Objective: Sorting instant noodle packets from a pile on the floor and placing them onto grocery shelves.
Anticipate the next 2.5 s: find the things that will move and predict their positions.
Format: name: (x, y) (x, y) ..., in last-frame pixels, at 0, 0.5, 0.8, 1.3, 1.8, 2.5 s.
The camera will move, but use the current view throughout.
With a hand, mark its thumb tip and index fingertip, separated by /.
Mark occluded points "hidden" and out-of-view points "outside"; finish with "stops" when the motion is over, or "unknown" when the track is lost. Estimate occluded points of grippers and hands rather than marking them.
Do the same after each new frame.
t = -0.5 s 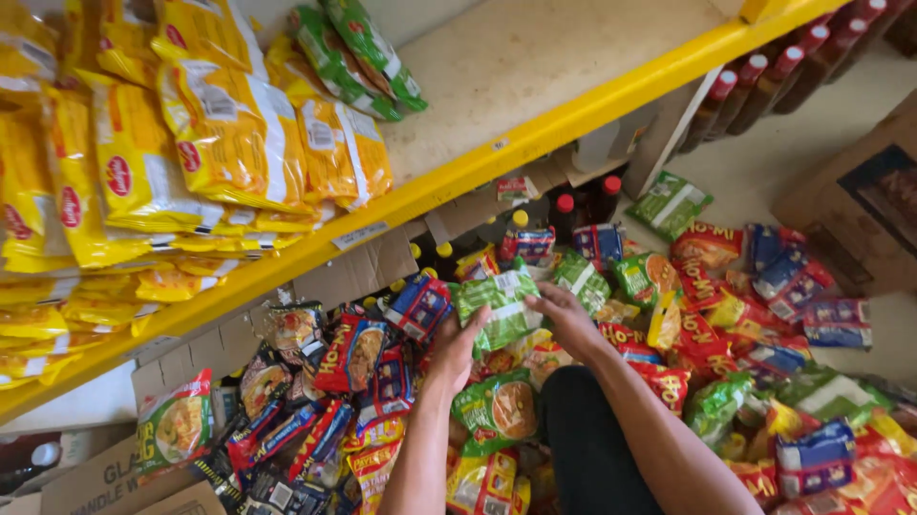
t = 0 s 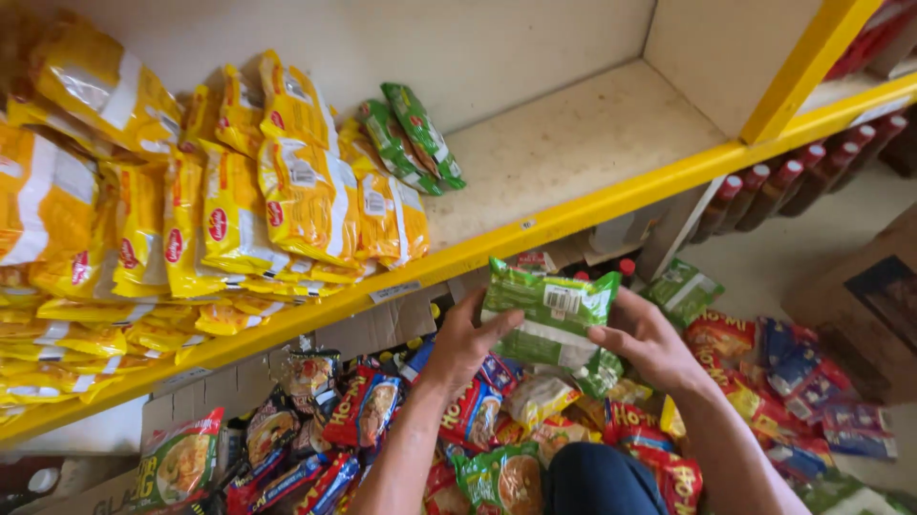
green instant noodle packet: (549, 316) (486, 114) (433, 113) (426, 117) (425, 118) (433, 122)
left hand: (518, 313)/(517, 288) (445, 173)/(414, 141) (435, 169)/(394, 116) (421, 170)/(391, 117) (422, 173)/(390, 115) (429, 180)/(398, 125)
right hand: (593, 335)/(578, 301) (495, 141)/(511, 123) (445, 147)/(455, 115) (438, 144)/(443, 133) (438, 146)/(444, 129) (437, 153)/(454, 116)

